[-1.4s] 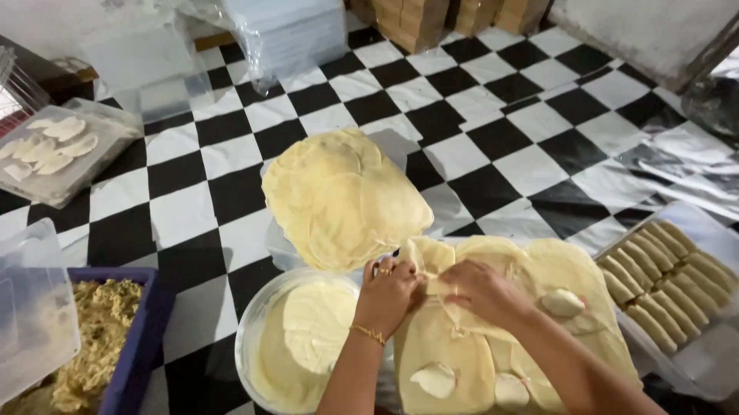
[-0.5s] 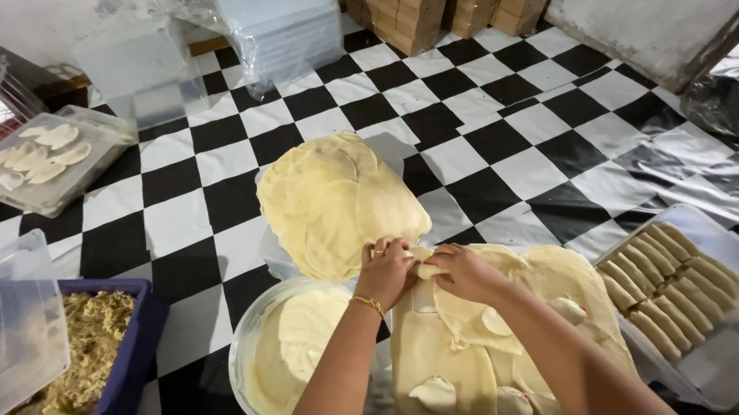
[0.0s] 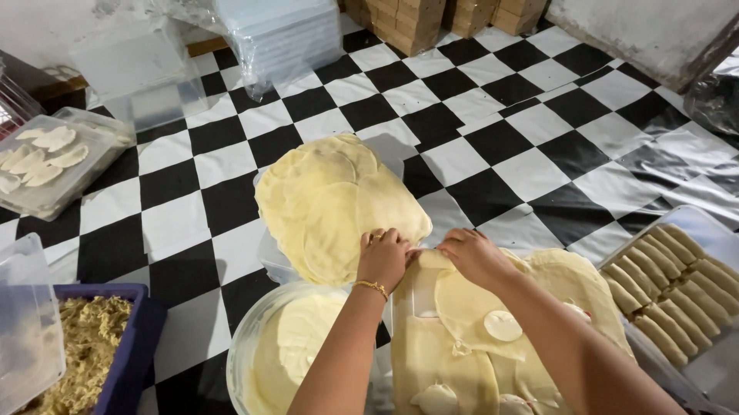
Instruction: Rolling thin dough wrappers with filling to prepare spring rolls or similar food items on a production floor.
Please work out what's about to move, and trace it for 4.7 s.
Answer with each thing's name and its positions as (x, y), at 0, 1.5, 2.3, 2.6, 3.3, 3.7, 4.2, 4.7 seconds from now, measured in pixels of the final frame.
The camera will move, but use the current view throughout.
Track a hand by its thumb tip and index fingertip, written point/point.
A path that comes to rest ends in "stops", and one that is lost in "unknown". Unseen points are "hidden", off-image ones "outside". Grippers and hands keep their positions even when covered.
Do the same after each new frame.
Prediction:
filled dough wrapper roll: (431, 257) outside outside outside outside outside outside outside
left hand: (416, 252)/(407, 252) outside/(504, 408) outside outside outside outside outside outside
right hand: (444, 255)/(445, 251) outside outside outside outside outside outside outside

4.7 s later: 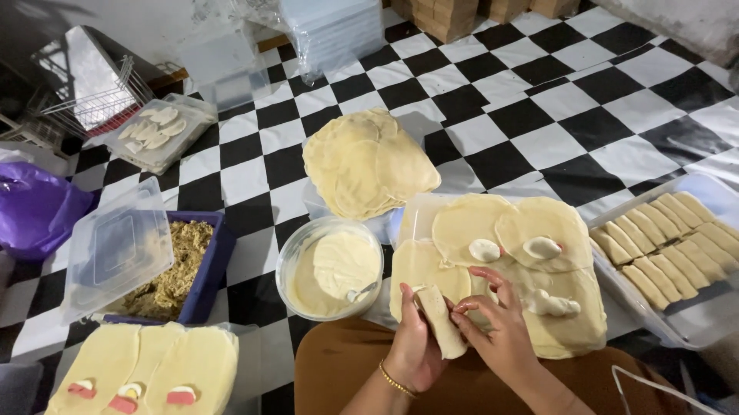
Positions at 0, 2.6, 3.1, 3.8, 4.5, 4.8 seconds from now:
left hand: (402, 283)/(451, 309) (361, 303)/(353, 298) (500, 270)/(497, 266) (501, 258)/(497, 257) (503, 242)/(504, 238) (499, 237)/(497, 239)
right hand: (456, 314)/(460, 314) (614, 242)/(605, 234) (567, 261)/(567, 260) (567, 265)/(568, 262) (551, 266)/(556, 261) (551, 243)/(550, 239)

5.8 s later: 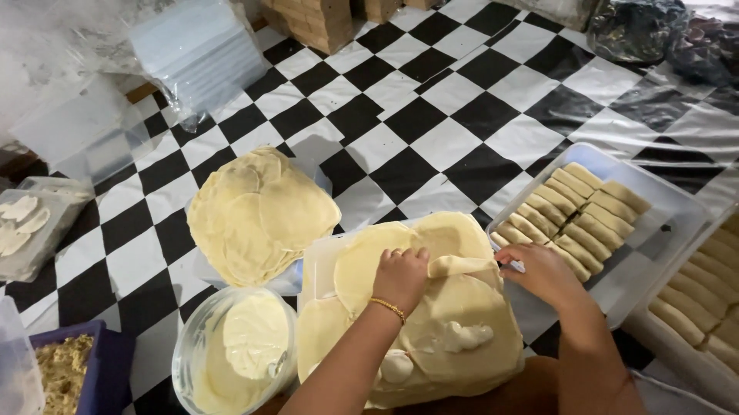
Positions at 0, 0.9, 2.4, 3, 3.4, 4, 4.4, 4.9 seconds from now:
filled dough wrapper roll: (455, 256) (446, 250) (449, 231) (451, 222) (454, 234) (451, 220) (464, 215) (441, 281)
left hand: (421, 266)/(420, 264) (431, 269)/(429, 257) (434, 241)/(429, 233) (432, 236)/(435, 221) (441, 254)/(441, 240) (431, 224)/(425, 222) (453, 234)/(453, 209) (440, 282)/(446, 251)
right hand: (503, 277)/(499, 263) (463, 267)/(460, 250) (462, 239)/(462, 231) (454, 234)/(450, 217) (466, 257)/(462, 239) (471, 225)/(467, 219) (466, 225)/(463, 203) (428, 332)/(432, 257)

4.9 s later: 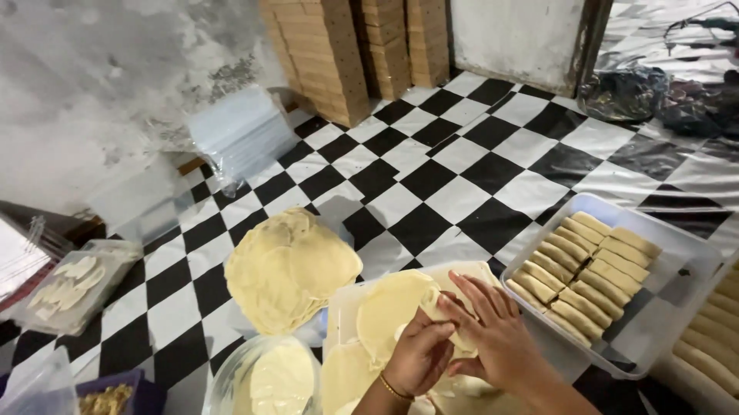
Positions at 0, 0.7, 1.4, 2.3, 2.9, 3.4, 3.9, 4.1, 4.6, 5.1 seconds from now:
filled dough wrapper roll: (446, 317) (435, 351) (521, 282) (572, 229) (587, 222) stops
filled dough wrapper roll: (387, 310) (387, 310) (387, 310) (387, 310) (404, 314) (405, 309) (396, 315) (407, 315) (411, 309) (402, 311)
left hand: (452, 325)/(455, 296) (407, 331)/(454, 306) (421, 354)/(420, 325) (378, 348)/(374, 340) (407, 349)/(406, 351) (391, 320)/(393, 317) (377, 345)/(377, 347) (381, 343)/(381, 340) (409, 343)/(411, 329) (415, 346)/(407, 326)
right hand: (442, 373)/(441, 299) (437, 387)/(429, 317) (523, 286)/(519, 269) (566, 230)/(567, 210) (435, 355)/(438, 358) (424, 313)/(425, 312) (414, 342)/(401, 333) (448, 322)/(439, 307) (446, 323)/(443, 318) (430, 331)/(419, 318)

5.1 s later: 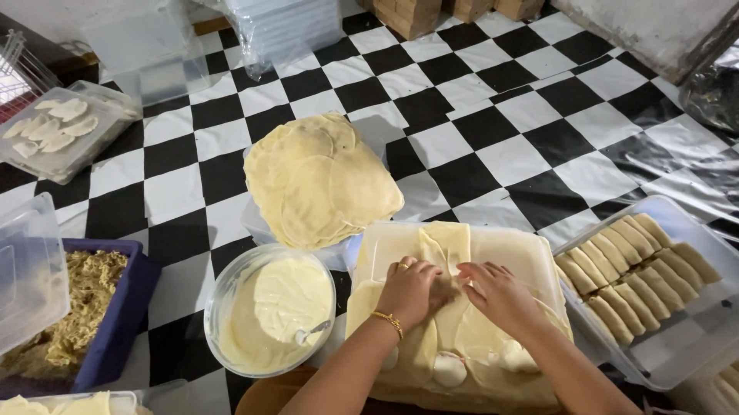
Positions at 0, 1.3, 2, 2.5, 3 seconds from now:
filled dough wrapper roll: (446, 263) (446, 233) (447, 230) (449, 216) (456, 270)
left hand: (445, 299)/(438, 276) (431, 243)/(430, 233) (428, 226)/(424, 224) (433, 221)/(436, 209) (415, 233)/(475, 257)
right hand: (467, 290)/(460, 274) (460, 245)/(461, 243) (463, 230)/(466, 226) (460, 227)/(454, 204) (474, 244)/(462, 226)

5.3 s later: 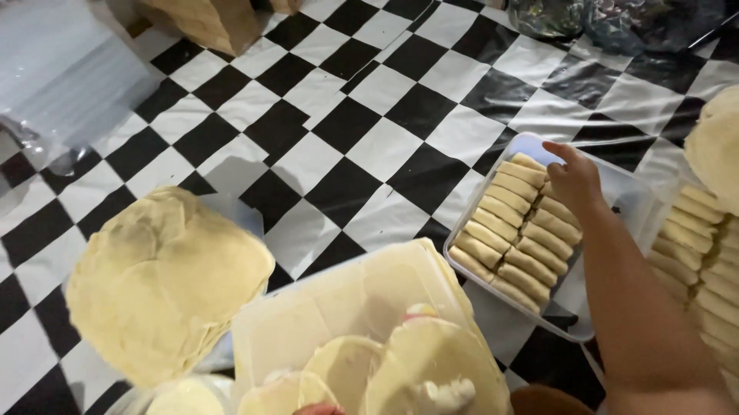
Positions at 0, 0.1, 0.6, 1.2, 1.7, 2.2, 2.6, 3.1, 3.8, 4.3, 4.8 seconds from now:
filled dough wrapper roll: (436, 380) (436, 380) (436, 382) (429, 359) (425, 364) (414, 380) (438, 374) (432, 366) stops
left hand: outside/(335, 396) outside/(343, 408) outside (402, 406)/(394, 400) outside outside outside outside outside outside/(416, 411) outside/(416, 389)
right hand: (549, 172)/(544, 149) (561, 183)/(553, 166) outside (453, 383)/(449, 380) outside outside (508, 400)/(495, 381) outside outside/(442, 408) outside/(444, 405) outside/(434, 399)

